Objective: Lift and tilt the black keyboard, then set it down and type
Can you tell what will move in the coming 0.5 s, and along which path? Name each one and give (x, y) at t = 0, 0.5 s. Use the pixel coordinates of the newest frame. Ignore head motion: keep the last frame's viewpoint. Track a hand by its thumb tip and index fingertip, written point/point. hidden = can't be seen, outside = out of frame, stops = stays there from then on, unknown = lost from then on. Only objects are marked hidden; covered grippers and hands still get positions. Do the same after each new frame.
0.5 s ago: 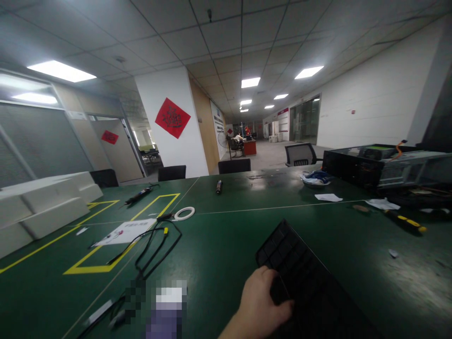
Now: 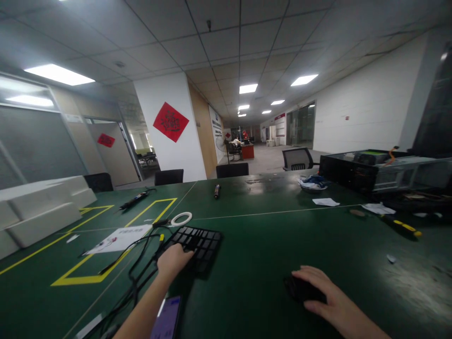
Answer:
black computer mouse: (303, 289) (387, 282)
right hand: (313, 302)/(298, 273) (390, 287)/(380, 271)

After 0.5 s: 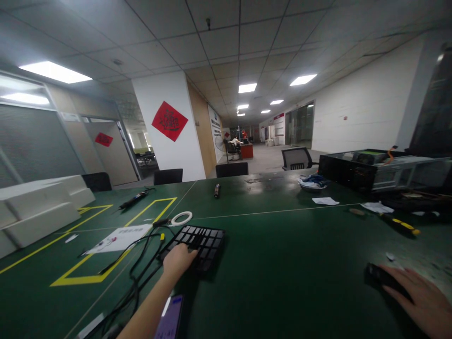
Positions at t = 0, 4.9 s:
black computer mouse: (386, 280) (295, 294)
right hand: (389, 285)/(378, 270) (299, 309)/(286, 281)

